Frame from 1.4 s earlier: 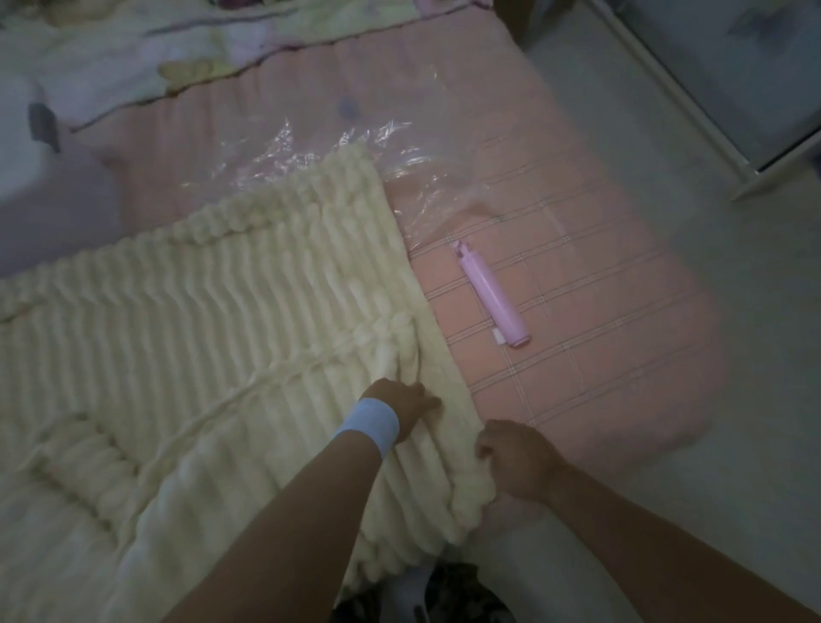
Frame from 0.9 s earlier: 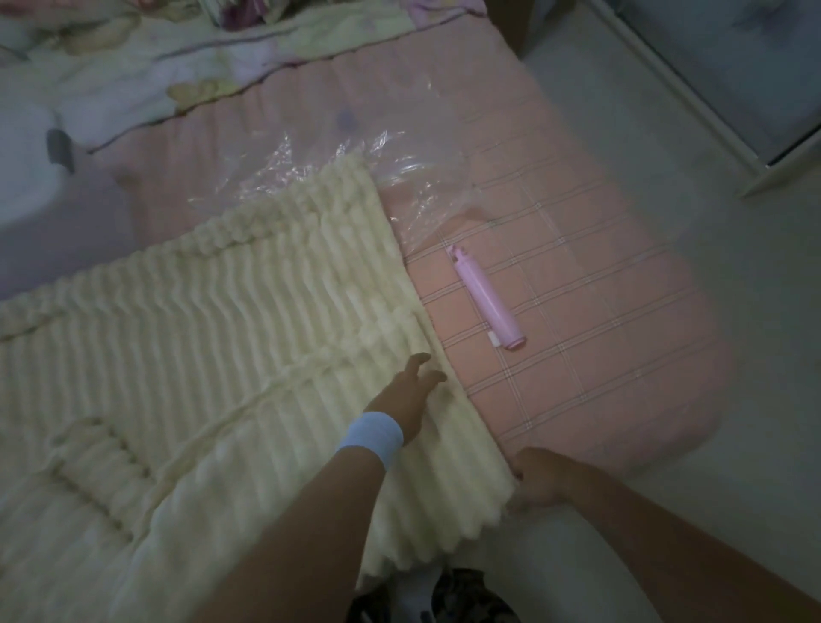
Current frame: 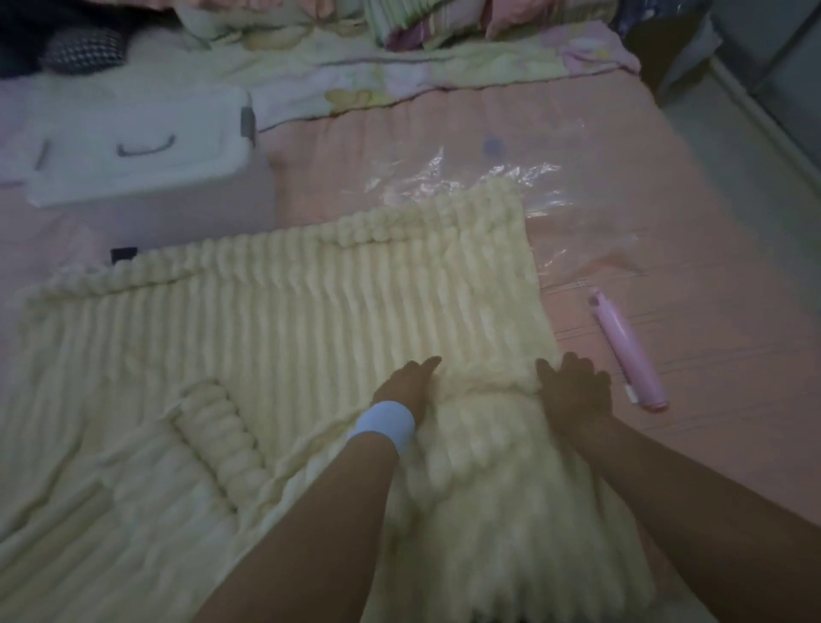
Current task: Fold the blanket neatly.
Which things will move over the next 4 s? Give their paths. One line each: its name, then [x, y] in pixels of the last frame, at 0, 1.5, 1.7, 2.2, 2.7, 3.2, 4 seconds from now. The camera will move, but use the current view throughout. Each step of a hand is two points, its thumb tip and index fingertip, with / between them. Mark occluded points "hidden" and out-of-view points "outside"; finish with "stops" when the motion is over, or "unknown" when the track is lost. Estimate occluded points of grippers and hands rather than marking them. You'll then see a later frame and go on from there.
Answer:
cream ribbed blanket: [301, 392] [255, 388] [250, 397] [214, 417] [192, 444] [192, 442] [153, 471]
left hand: [414, 392]/[435, 356] [193, 421]/[214, 376] [165, 408]/[158, 400] outside [7, 511]/[13, 499] [20, 511]/[16, 500] outside
right hand: [549, 384]/[547, 369] [219, 399]/[229, 399] [164, 420]/[216, 396] [94, 403]/[101, 376] [101, 440]/[107, 420] [99, 434]/[101, 421] outside

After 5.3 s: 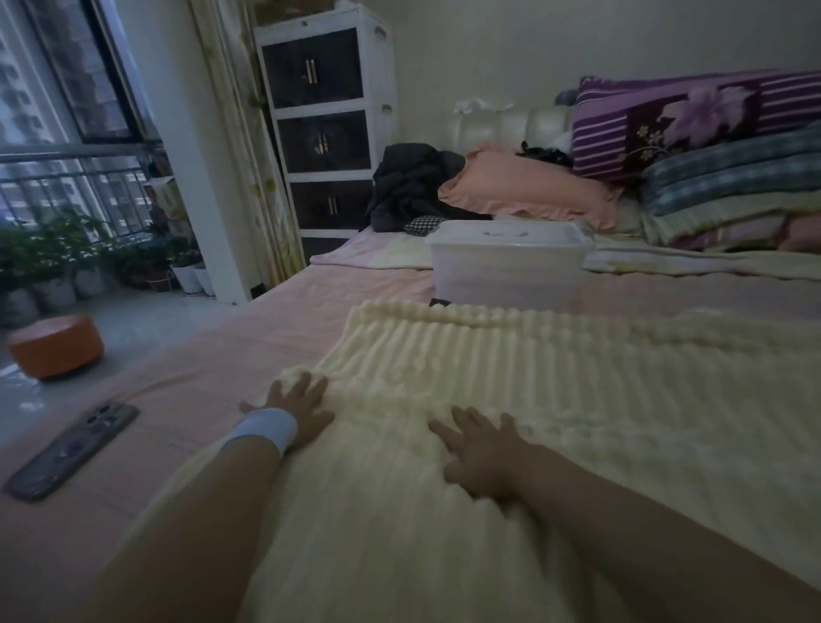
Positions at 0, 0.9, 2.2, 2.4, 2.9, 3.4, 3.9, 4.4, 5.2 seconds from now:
cream ribbed blanket: [526, 443] [666, 459] [717, 402] [740, 412] [774, 619] [708, 599] outside outside [563, 560]
left hand: [333, 411]/[320, 379] [774, 473]/[745, 428] [812, 360]/[815, 290] outside outside [781, 612]/[764, 556] outside outside [425, 488]/[447, 436]
right hand: [444, 467]/[431, 419] outside outside outside outside outside outside outside [458, 504]/[472, 474]

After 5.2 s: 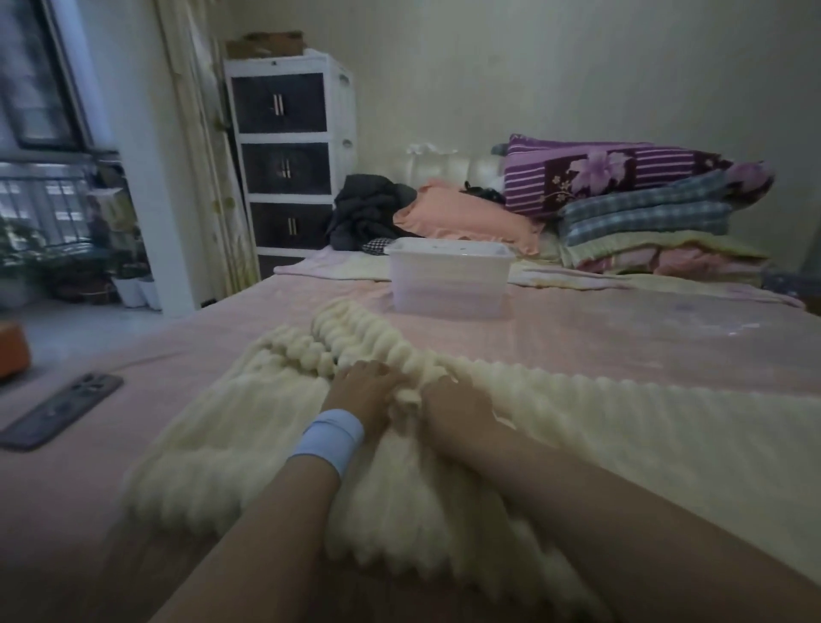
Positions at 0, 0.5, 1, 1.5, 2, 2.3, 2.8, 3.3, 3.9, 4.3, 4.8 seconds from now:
cream ribbed blanket: [488, 443] [487, 446] [483, 451] [452, 443] [445, 434] [467, 444] [475, 445] [441, 421] [463, 433] [516, 431] [592, 443]
left hand: [392, 405]/[408, 370] [341, 363]/[359, 358] [223, 428]/[247, 411] [278, 402]/[267, 347] [175, 401]/[191, 395] [209, 382]/[238, 375] [349, 372]/[343, 369] [370, 328]/[375, 322] [413, 388]/[408, 374] [634, 440]/[608, 403] [800, 454]/[768, 421]
right hand: [416, 409]/[426, 395] [394, 407]/[399, 400] [289, 459]/[308, 408] [335, 386]/[334, 396] [267, 464]/[274, 459] [323, 398]/[326, 381] [450, 383]/[440, 363] [459, 349]/[444, 332] [484, 393]/[479, 370] [677, 442]/[679, 414] outside

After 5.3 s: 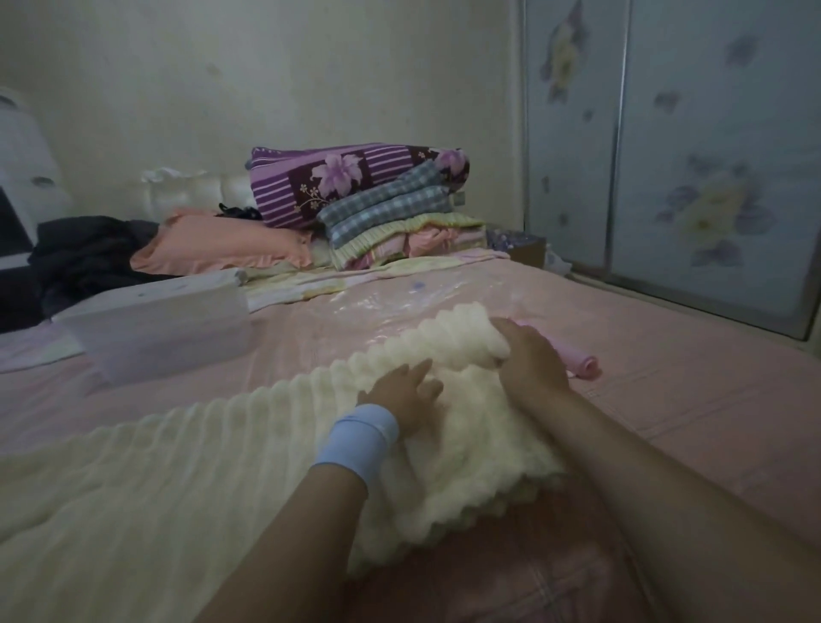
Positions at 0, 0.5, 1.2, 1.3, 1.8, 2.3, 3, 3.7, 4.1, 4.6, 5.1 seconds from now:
cream ribbed blanket: [282, 469] [293, 471] [125, 530] [104, 535] [47, 560] [136, 527] [76, 552] [220, 483] [278, 463] [253, 466] [100, 527]
left hand: [439, 382]/[429, 356] [453, 419]/[436, 389] [307, 353]/[327, 370] [299, 411]/[303, 397] [208, 360]/[223, 326] [277, 413]/[261, 389] [263, 480]/[264, 441] [390, 406]/[378, 368] [402, 375]/[393, 386] [383, 407]/[372, 393] [235, 418]/[234, 376]
right hand: [501, 358]/[490, 321] [486, 397]/[503, 364] [314, 393]/[297, 385] [315, 398]/[287, 392] [254, 466]/[257, 413] [276, 429]/[302, 385] [282, 451]/[295, 412] [439, 357]/[424, 324] [444, 386]/[449, 354] [412, 372]/[439, 360] [270, 398]/[256, 368]

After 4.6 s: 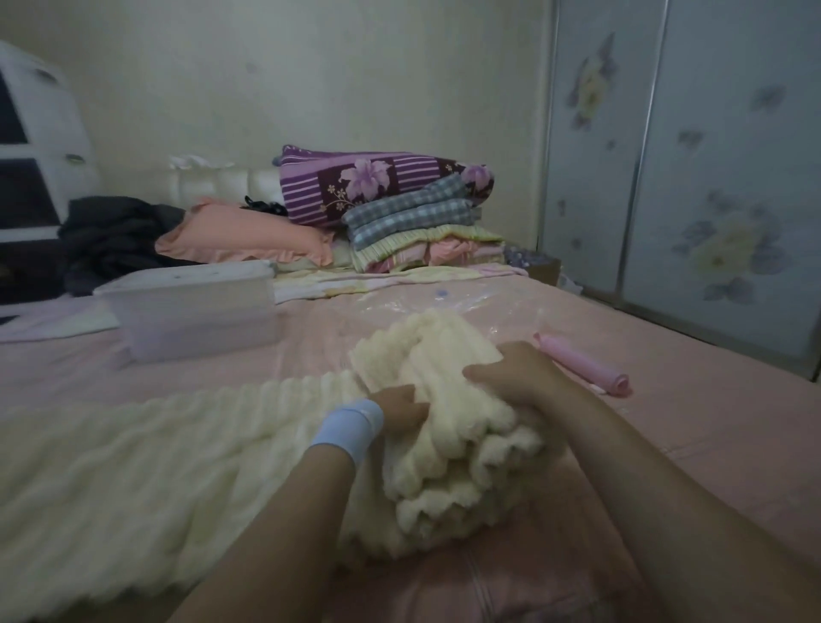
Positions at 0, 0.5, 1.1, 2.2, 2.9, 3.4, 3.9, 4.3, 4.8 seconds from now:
cream ribbed blanket: [301, 450] [167, 492] [187, 481] [154, 506] [158, 503] [214, 472] [309, 446] [321, 446] [297, 437]
left hand: [428, 404]/[413, 390] [300, 399]/[295, 360] [277, 335]/[279, 318] [256, 444]/[242, 422] [249, 450]/[254, 425] [323, 425]/[330, 385] [408, 415]/[399, 389] [438, 403]/[436, 376] [328, 398]/[317, 417]
right hand: [465, 372]/[485, 364] [333, 384]/[319, 354] [289, 344]/[297, 325] [275, 434]/[274, 412] [325, 420]/[355, 400] [403, 393]/[400, 370] [429, 407]/[427, 379] [463, 394]/[491, 369] [405, 351]/[403, 343]

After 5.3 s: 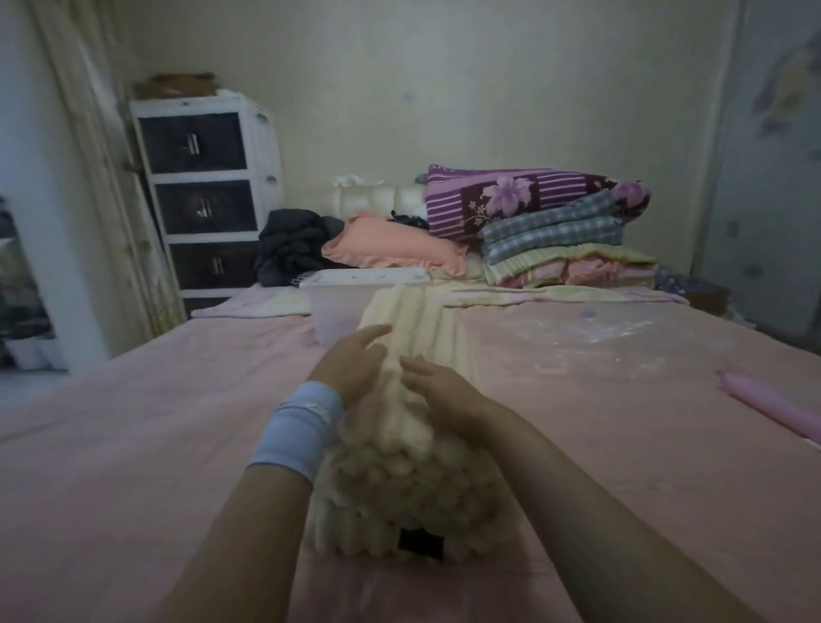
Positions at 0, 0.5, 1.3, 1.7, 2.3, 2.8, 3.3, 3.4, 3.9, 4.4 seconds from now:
cream ribbed blanket: [408, 430] [398, 439] [409, 430] [414, 441] [408, 441] [409, 436] [401, 432] [402, 430] [465, 403] [471, 395]
left hand: [379, 345]/[387, 325] [395, 426]/[368, 389] [389, 363]/[373, 343] [381, 364]/[375, 357] [389, 406]/[375, 374] [382, 404]/[362, 383] [347, 422]/[345, 397] [350, 420]/[346, 395] [465, 440]/[464, 386] [465, 445]/[425, 368]
right hand: [402, 383]/[400, 362] [394, 423]/[405, 392] [390, 363]/[402, 345] [394, 375]/[406, 357] [392, 426]/[407, 388] [434, 397]/[452, 378] [424, 546]/[386, 434] [418, 541]/[387, 436] [557, 427]/[538, 388] [483, 461]/[480, 423]

